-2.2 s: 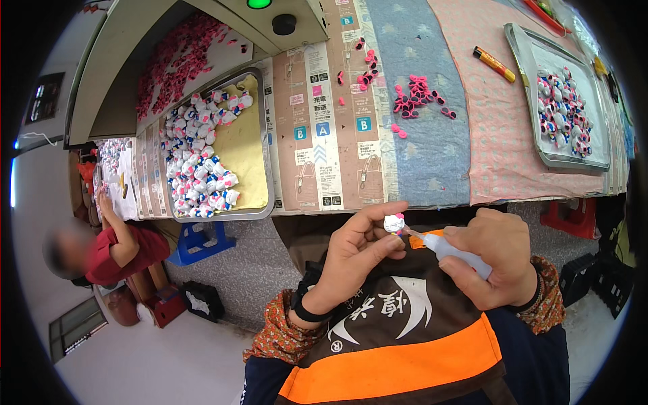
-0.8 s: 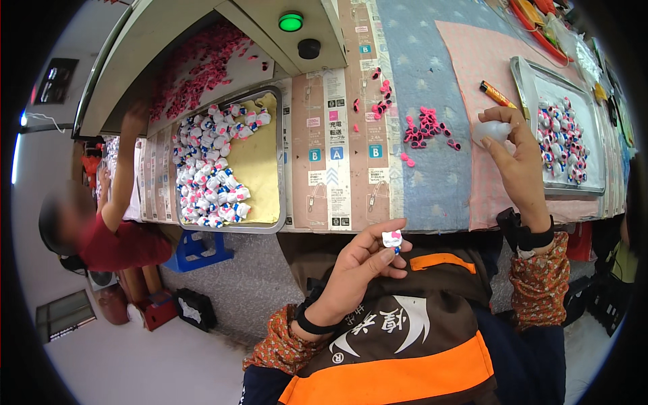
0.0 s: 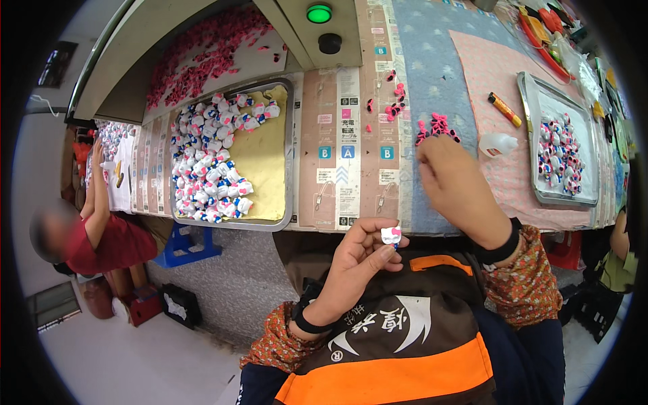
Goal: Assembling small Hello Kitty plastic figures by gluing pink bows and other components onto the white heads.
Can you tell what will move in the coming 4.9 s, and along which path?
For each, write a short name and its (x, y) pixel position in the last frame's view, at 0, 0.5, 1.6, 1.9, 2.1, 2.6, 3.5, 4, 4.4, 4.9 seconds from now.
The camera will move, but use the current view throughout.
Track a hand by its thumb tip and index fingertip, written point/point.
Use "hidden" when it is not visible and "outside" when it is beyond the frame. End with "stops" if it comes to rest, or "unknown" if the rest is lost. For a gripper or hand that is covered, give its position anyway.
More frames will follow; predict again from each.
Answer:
white Hello Kitty figure: (391, 237) (393, 232) (408, 245) (411, 248) (411, 249) (410, 251) (412, 253) (411, 252) (413, 257) (416, 263)
tiny pink toy sunglasses: (426, 191) (429, 210) (414, 255) (415, 255) (416, 257) (413, 259) (415, 261) (415, 257) (416, 264) (419, 270)
left hand: (391, 248)/(393, 223) (390, 243)/(395, 219) (406, 261)/(404, 230) (408, 262)/(407, 233) (407, 262)/(408, 233) (406, 260)/(407, 238) (405, 261)/(411, 237) (400, 253)/(410, 240) (404, 260)/(406, 248) (408, 270)/(405, 257)
right hand: (428, 170)/(425, 159) (435, 209)/(424, 203) (424, 257)/(428, 250) (424, 254)/(430, 252) (425, 255)/(433, 253) (422, 260)/(435, 259) (421, 261)/(429, 249) (428, 253)/(422, 251) (422, 262)/(427, 258) (424, 270)/(430, 265)

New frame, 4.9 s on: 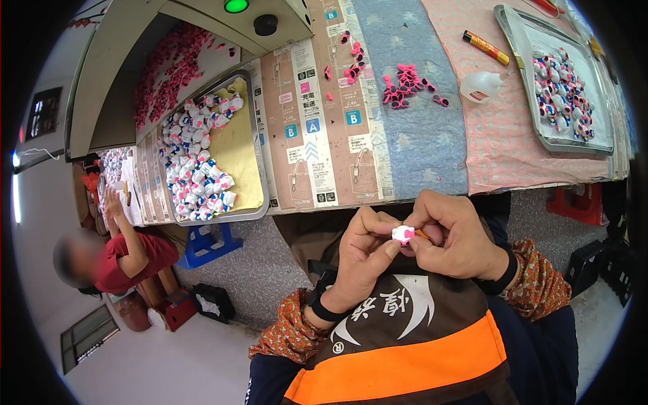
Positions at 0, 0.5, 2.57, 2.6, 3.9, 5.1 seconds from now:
translucent glue bottle: (481, 86) (481, 86) (483, 91) (485, 91) (494, 139) (450, 251)
white Hello Kitty figure: hidden hidden hidden hidden (210, 110) (383, 210)
left hand: (396, 243)/(390, 229) (399, 243)/(391, 220) (218, 152)/(204, 149) (218, 152)/(205, 149) (207, 117)/(215, 95) (393, 226)/(388, 191)
right hand: (413, 242)/(418, 235) (413, 231)/(407, 222) (507, 107)/(507, 68) (505, 107)/(504, 69) (502, 143)/(494, 116) (437, 258)/(439, 229)

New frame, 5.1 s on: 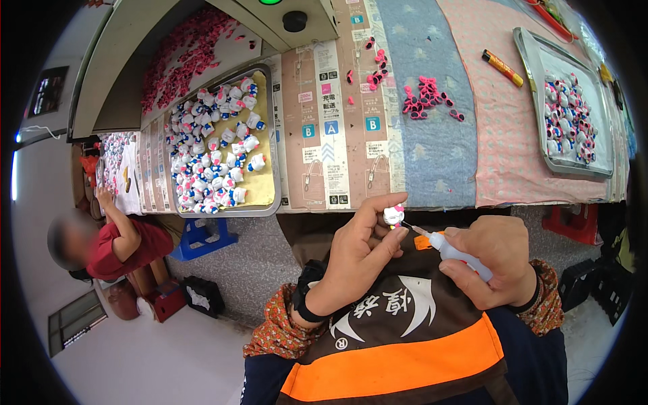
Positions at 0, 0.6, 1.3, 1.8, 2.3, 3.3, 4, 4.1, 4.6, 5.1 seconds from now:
translucent glue bottle: (461, 258) (452, 261) (457, 256) (510, 142) (502, 96) stops
white Hello Kitty figure: (394, 216) (398, 223) (398, 225) (398, 223) (393, 220) (396, 208) (408, 223) (409, 224) (410, 228) (411, 230)
tiny pink toy sunglasses: (457, 115) (457, 115) (457, 115) (457, 115) (457, 115) (444, 184) (410, 231) (412, 233) (414, 236) (414, 238)
left hand: (403, 232)/(400, 198) (407, 238)/(406, 205) (403, 240)/(409, 208) (401, 235)/(410, 205) (393, 231)/(398, 205) (393, 221)/(397, 197) (407, 241)/(407, 210) stops
right hand: (446, 265)/(451, 237) (439, 265)/(444, 240) (445, 265)/(449, 239) (511, 148)/(510, 106) (512, 104)/(517, 75) (454, 181)/(456, 172) (426, 231)/(430, 226) (425, 229)/(432, 225) (426, 239)/(434, 237) (424, 232)/(434, 230)

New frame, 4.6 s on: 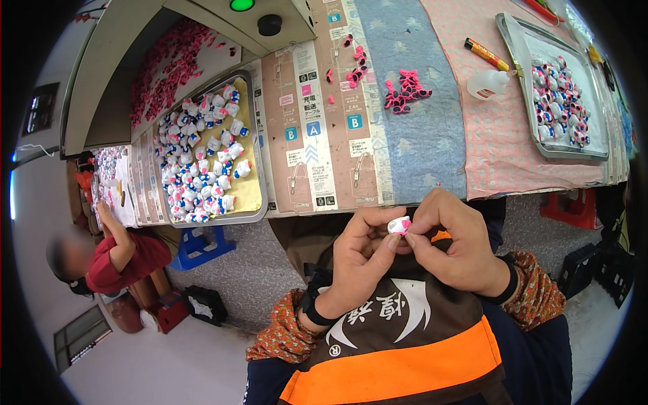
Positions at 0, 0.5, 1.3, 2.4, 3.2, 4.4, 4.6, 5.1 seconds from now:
white Hello Kitty figure: (399, 226) (400, 227) (398, 228) (405, 234) (406, 238) (399, 230) (403, 226) (410, 224)
left hand: (397, 237)/(398, 210) (397, 236)/(400, 210) (389, 232)/(396, 215) (403, 247)/(397, 223) (397, 246)/(395, 230) (382, 225)/(401, 216) (391, 233)/(395, 215) (406, 243)/(401, 214)
right hand: (417, 236)/(424, 234) (414, 229)/(424, 226) (415, 235)/(417, 228) (417, 242)/(428, 235) (415, 244)/(429, 239) (414, 242)/(424, 228) (411, 235)/(416, 221) (420, 224)/(412, 216)

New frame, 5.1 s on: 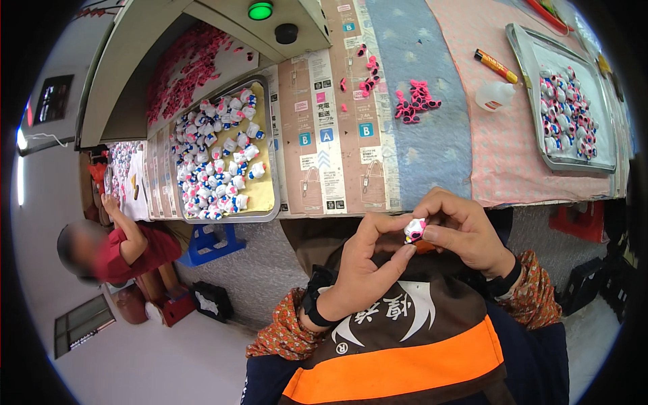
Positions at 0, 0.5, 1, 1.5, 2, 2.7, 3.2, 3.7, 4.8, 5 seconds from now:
translucent glue bottle: (495, 96) (495, 96) (495, 96) (495, 96) (496, 101) (480, 237) (456, 262) (455, 261) (493, 113) (492, 95)
white Hello Kitty figure: (415, 230) (435, 224) (583, 134) hidden hidden hidden hidden hidden hidden hidden
white Hello Kitty figure: hidden hidden hidden hidden (248, 141) (387, 207) (395, 220) (396, 223) (391, 221) (390, 221)
tiny pink toy sunglasses: (413, 237) (429, 231) hidden hidden hidden hidden hidden hidden hidden hidden
left hand: (410, 249)/(407, 221) (409, 224)/(417, 214) (272, 168)/(276, 160) (263, 124)/(257, 121) (249, 144)/(253, 130) (387, 219)/(385, 189) (396, 237)/(394, 206) (394, 237)/(395, 209) (388, 232)/(392, 205) (388, 233)/(392, 204)
right hand: (425, 231)/(417, 223) (437, 234)/(440, 218) (577, 135)/(582, 132) (530, 126)/(533, 103) (495, 109)/(499, 89) (470, 252)/(483, 209) (443, 268)/(451, 243) (443, 266)/(448, 242) (492, 118)/(494, 87) (489, 103)/(491, 74)

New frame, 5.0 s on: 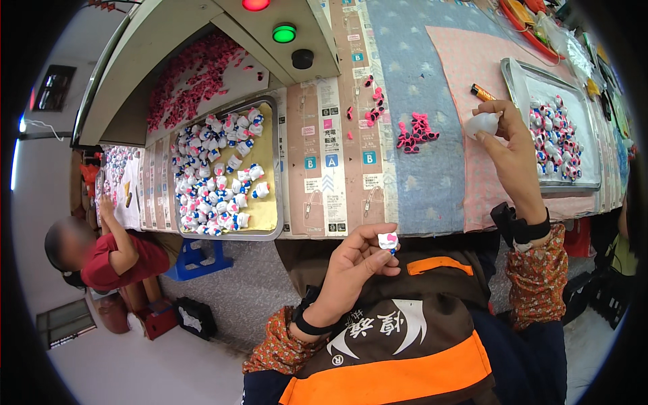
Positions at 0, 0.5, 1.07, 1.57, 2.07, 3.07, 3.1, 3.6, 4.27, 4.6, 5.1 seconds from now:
white Hello Kitty figure: (388, 242) (388, 234) (378, 236) (390, 234) (392, 239) (391, 253) (392, 253) (396, 253) (403, 259) (405, 257) (400, 249)
tiny pink toy sunglasses: hidden hidden hidden (397, 244) (395, 246) (395, 259) (395, 259) (399, 260) (406, 265) (406, 263) (402, 254)
left hand: (386, 253)/(390, 226) (383, 243)/(390, 219) (374, 243)/(379, 219) (387, 248)/(384, 219) (391, 256)/(387, 226) (391, 261)/(389, 242) (390, 262)/(389, 242) (392, 263)/(396, 243) (396, 268)/(404, 248) (399, 266)/(406, 245) (392, 257)/(397, 237)
right hand: (481, 134)/(483, 107) (439, 140)/(432, 130) (441, 167)/(443, 160) (411, 242)/(409, 234) (408, 245)/(411, 240) (404, 257)/(411, 245) (404, 258)/(410, 244) (408, 257)/(409, 248) (413, 263)/(414, 257) (413, 261)/(417, 255) (410, 260)/(412, 243)

